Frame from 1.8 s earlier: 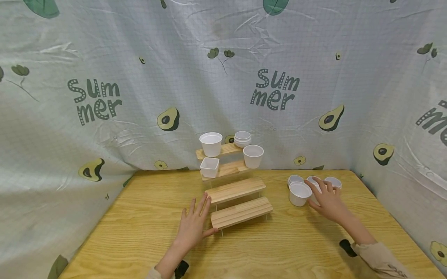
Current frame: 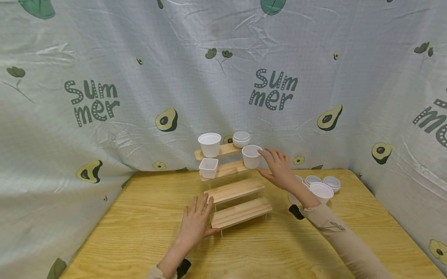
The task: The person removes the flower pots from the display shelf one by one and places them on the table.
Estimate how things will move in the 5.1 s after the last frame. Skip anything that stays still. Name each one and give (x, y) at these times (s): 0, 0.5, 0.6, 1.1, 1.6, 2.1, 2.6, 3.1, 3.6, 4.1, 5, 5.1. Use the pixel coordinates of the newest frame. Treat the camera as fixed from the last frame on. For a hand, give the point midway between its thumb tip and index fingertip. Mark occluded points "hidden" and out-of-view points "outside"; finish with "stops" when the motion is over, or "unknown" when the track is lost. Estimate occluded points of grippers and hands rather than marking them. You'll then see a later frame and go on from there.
round white flower pot: (252, 157) (252, 157) (252, 157) (252, 157) (251, 157) (252, 158) (252, 158) (254, 160) (257, 163) (262, 168) (276, 184) (278, 186)
right hand: (255, 160) (247, 157) (245, 156) (243, 155) (242, 155) (243, 155) (243, 156) (245, 159) (247, 163) (253, 168) (266, 184) (267, 186)

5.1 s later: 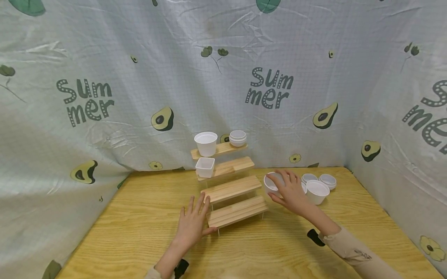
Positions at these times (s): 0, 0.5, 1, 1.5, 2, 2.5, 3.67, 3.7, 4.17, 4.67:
round white flower pot: (274, 184) (287, 194) (302, 200) (315, 203) (327, 203) (336, 201) (339, 195) stops
right hand: (263, 184) (276, 193) (292, 199) (305, 202) (317, 201) (326, 197) (331, 192) stops

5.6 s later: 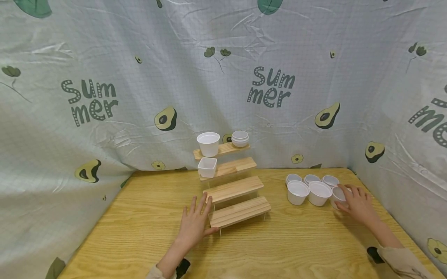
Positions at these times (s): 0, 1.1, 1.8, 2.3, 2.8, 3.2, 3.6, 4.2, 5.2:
right hand: (334, 194) (294, 190) (269, 191) (247, 188) (228, 181) (215, 177) (203, 172) (195, 172) (198, 173)

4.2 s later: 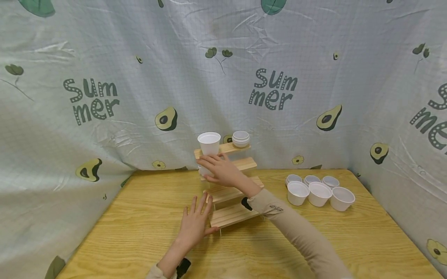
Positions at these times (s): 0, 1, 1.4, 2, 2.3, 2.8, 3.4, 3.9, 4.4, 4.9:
square white flower pot: (207, 167) (209, 168) (215, 169) (227, 174) (234, 178) (248, 189) (266, 204) (278, 211) (290, 211) (297, 211)
right hand: (197, 169) (200, 170) (204, 170) (216, 174) (223, 180) (236, 193) (253, 208) (266, 217) (278, 215) (285, 213)

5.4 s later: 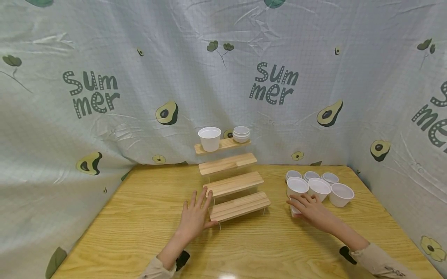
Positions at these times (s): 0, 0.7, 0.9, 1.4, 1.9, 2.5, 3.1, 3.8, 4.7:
right hand: (287, 208) (289, 210) (289, 209) (289, 209) (279, 199) (267, 181) (255, 162) (239, 142) (230, 135)

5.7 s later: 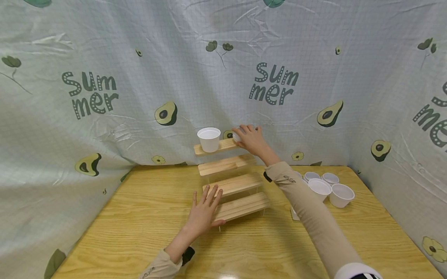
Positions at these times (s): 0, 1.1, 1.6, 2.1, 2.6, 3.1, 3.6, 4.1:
small ribbed white flower pot: (240, 136) (246, 146) (250, 155) (258, 170) (273, 185) (293, 195) (310, 203) (327, 207)
right hand: (231, 136) (238, 148) (242, 159) (249, 173) (264, 190) (281, 197) (298, 204) (316, 208)

